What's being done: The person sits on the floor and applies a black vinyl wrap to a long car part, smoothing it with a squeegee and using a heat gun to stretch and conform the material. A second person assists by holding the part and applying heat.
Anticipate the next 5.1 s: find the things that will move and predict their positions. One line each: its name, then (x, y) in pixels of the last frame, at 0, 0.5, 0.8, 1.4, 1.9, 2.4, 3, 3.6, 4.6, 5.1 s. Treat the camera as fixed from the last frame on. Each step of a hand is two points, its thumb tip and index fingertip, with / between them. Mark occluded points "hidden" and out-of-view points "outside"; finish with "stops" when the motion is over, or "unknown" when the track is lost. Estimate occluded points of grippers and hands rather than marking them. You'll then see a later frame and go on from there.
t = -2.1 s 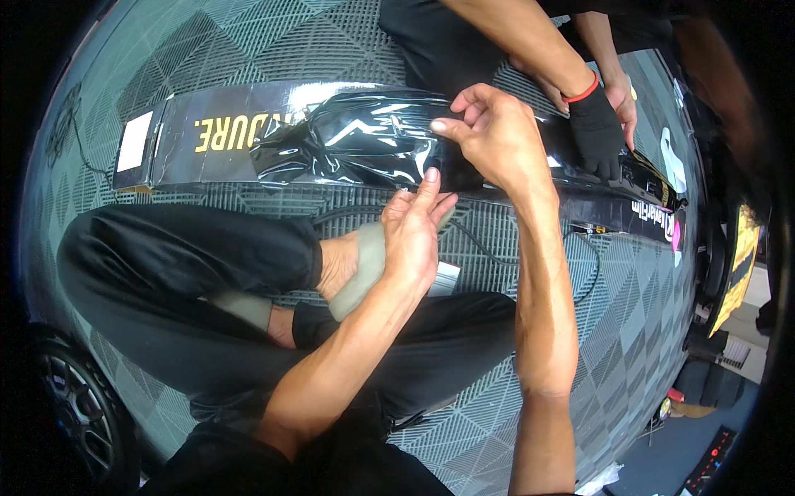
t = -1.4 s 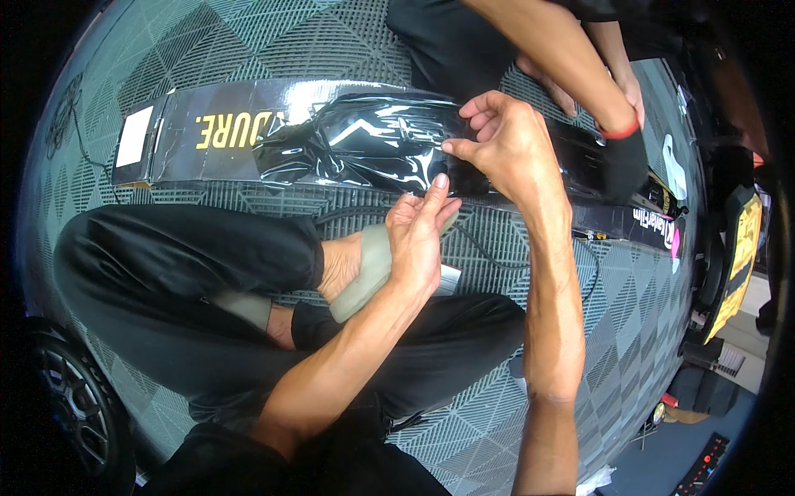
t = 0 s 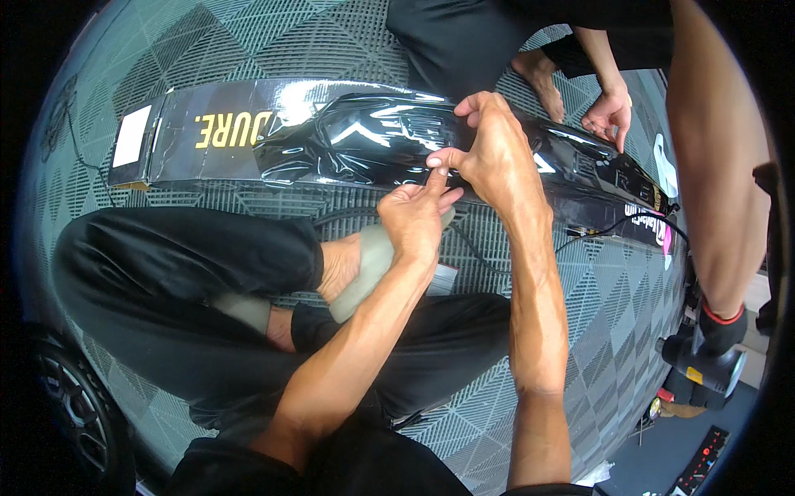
long car trim part with glossy black vinyl wrap: (447, 143) (453, 141) (455, 143) (454, 142) (455, 141) (465, 144) (476, 153) (454, 153) (440, 146) (440, 141)
gray squeegee with red edges: (441, 279) (441, 279) (441, 279) (441, 279) (441, 279) (441, 279) (438, 286) (468, 127) (448, 139) (446, 135)
right hand: (439, 160)/(468, 116) (454, 152)/(466, 115) (444, 165)/(467, 117) (434, 165)/(467, 113) (425, 159)/(467, 114) (456, 161)/(476, 123) (436, 299)/(447, 272) (453, 134)/(461, 110) (440, 146)/(448, 125) (436, 145)/(441, 120)

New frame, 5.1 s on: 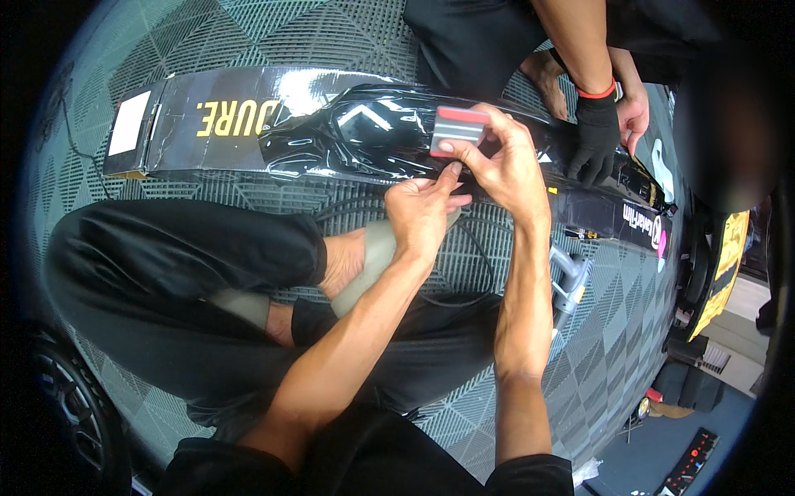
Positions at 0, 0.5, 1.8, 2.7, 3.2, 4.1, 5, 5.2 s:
long car trim part with glossy black vinyl wrap: (451, 139) (454, 139) (459, 132) (442, 130) (449, 130) (441, 130) (428, 121) (429, 121)
gray squeegee with red edges: (458, 133) (469, 123) (498, 83) (492, 89) (495, 90) (492, 88) (486, 95) (485, 97)
left hand: (458, 167)/(457, 181) (459, 165)/(457, 179) (332, 117)/(320, 95) (325, 113)/(332, 106) (296, 110)/(312, 98) (324, 118)/(331, 110) (299, 103)/(298, 104) (298, 98)/(296, 99)
right hand: (449, 144)/(456, 118) (450, 139)/(457, 108) (491, 78)/(500, 66) (488, 82)/(496, 70) (490, 81)/(496, 67) (491, 81)/(494, 65) (481, 92)/(484, 80) (480, 92)/(483, 79)

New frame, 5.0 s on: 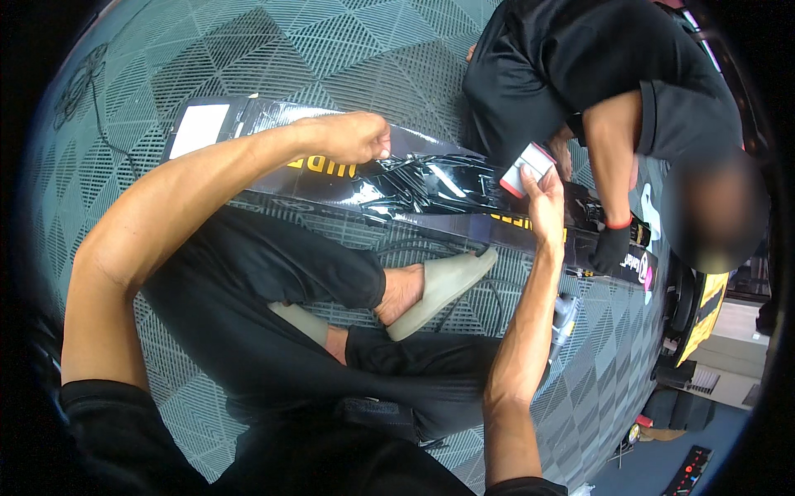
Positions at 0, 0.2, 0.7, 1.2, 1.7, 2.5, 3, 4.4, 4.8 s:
long car trim part with glossy black vinyl wrap: (484, 186) (484, 186) (483, 187) (488, 187) (486, 184) (488, 190) (487, 190) (529, 193) (533, 192)
gray squeegee with red edges: (527, 170) (526, 171) (525, 170) (528, 169) (525, 170) (526, 170) (530, 169) (490, 396) (495, 390)
left hand: (382, 155)/(377, 154) (381, 150)/(375, 149) (378, 132)/(368, 134) (407, 149)/(392, 146) (393, 132)/(379, 134) (404, 139)/(390, 139) (403, 140)/(389, 141) (398, 128)/(386, 126) (401, 125)/(388, 123)
right hand: (522, 166)/(523, 155) (521, 166)/(522, 154) (520, 165)/(522, 152) (520, 165)/(522, 151) (518, 166)/(519, 152) (517, 165)/(517, 150) (520, 163)/(520, 149) (501, 393)/(512, 394) (492, 381)/(502, 376)

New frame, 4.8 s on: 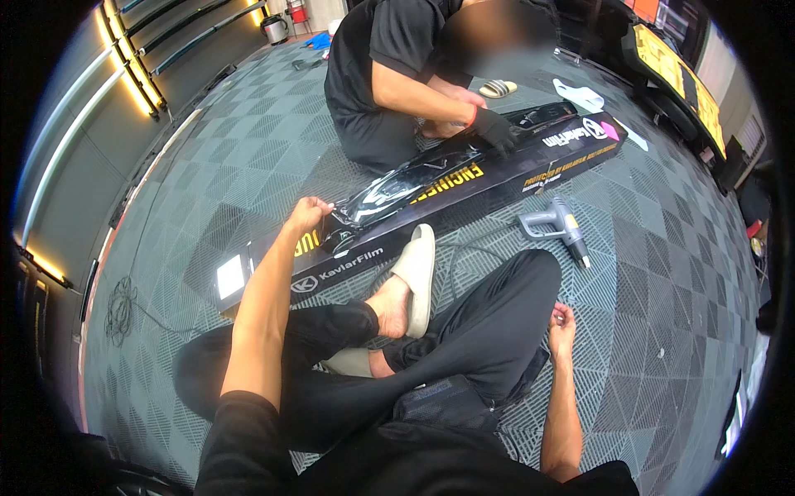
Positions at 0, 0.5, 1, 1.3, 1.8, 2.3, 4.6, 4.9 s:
long car trim part with glossy black vinyl wrap: (429, 170) (423, 175) (406, 180) (410, 180) (401, 190) (412, 180) (423, 197) (425, 192)
left hand: (332, 206)/(326, 211) (331, 207)/(324, 212) (304, 214)/(298, 203) (334, 223)/(328, 208) (329, 226)/(322, 220) (329, 229)/(318, 229) (333, 237)/(336, 232) (337, 236)/(340, 231)
right hand: (548, 313)/(554, 303) (515, 337)/(521, 325) (519, 336)/(526, 325) (521, 340)/(528, 328) (524, 343)/(531, 332) (518, 342)/(526, 330) (355, 270)/(360, 278) (354, 264)/(358, 274)

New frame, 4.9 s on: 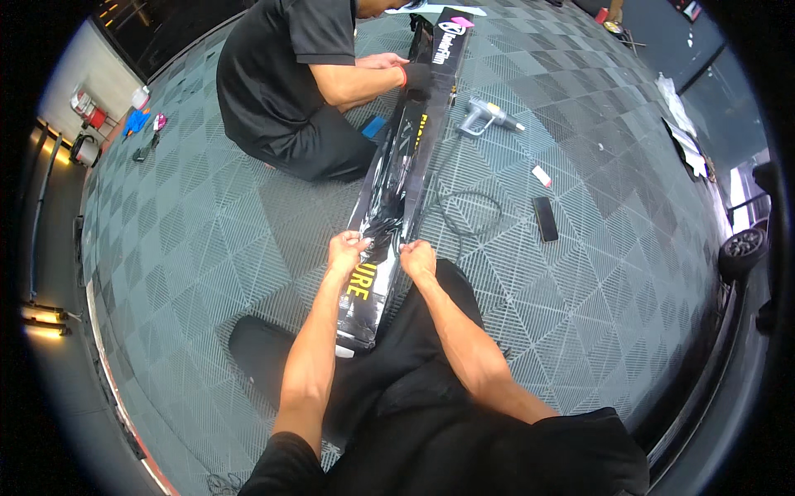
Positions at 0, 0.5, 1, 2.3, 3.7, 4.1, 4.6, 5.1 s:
long car trim part with glossy black vinyl wrap: (397, 155) (399, 154) (406, 171) (411, 175) (393, 183) (391, 185) (388, 193) (400, 185)
left hand: (368, 240)/(364, 236) (373, 232)/(367, 232) (376, 255)/(373, 257) (373, 270)/(367, 272) (348, 268)/(345, 277) (352, 266)/(348, 274) (349, 269)/(346, 272) (356, 272)/(352, 276)
right hand: (401, 246)/(408, 250) (410, 246)/(417, 250) (398, 223)/(403, 237) (387, 214)/(417, 200) (380, 260)/(397, 263) (388, 255)/(392, 260) (389, 259)/(381, 262) (399, 259)/(390, 262)

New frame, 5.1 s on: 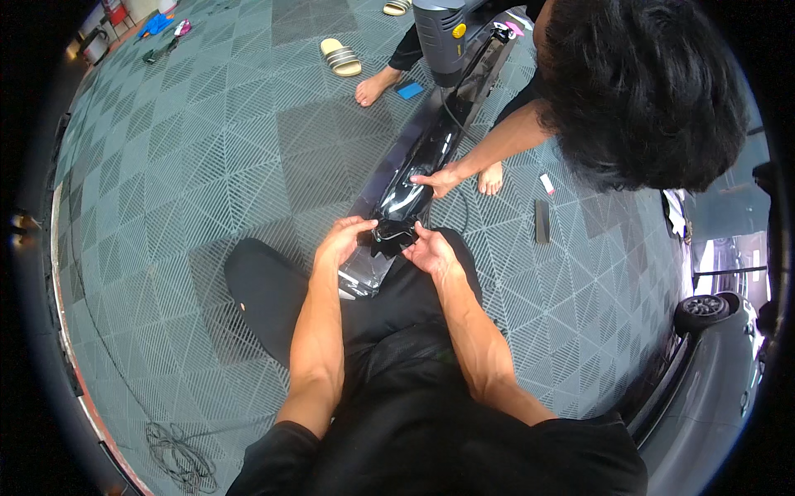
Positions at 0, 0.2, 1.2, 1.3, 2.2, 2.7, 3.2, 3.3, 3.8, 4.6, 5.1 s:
long car trim part with glossy black vinyl wrap: (434, 151) (430, 151) (430, 158) (431, 154) (424, 151) (427, 149) (430, 138) (431, 135) stops
left hand: (376, 221)/(370, 225) (376, 219)/(372, 224) (369, 221)/(363, 219) (370, 221)/(365, 219) (368, 217)/(365, 219) (377, 201)/(376, 206) (385, 174)/(383, 176) (384, 170)/(383, 171) (366, 167)/(369, 168) (354, 186)/(347, 183) (384, 206)/(370, 200)
right hand: (416, 220)/(407, 221) (416, 221)/(408, 224) (419, 223)/(408, 221) (421, 223)/(410, 220) (428, 214)/(401, 213) (418, 213)/(409, 219) (422, 191)/(424, 197) (423, 191)/(424, 197) (411, 191)/(415, 195) (412, 198)/(403, 196) (418, 192)/(412, 187)

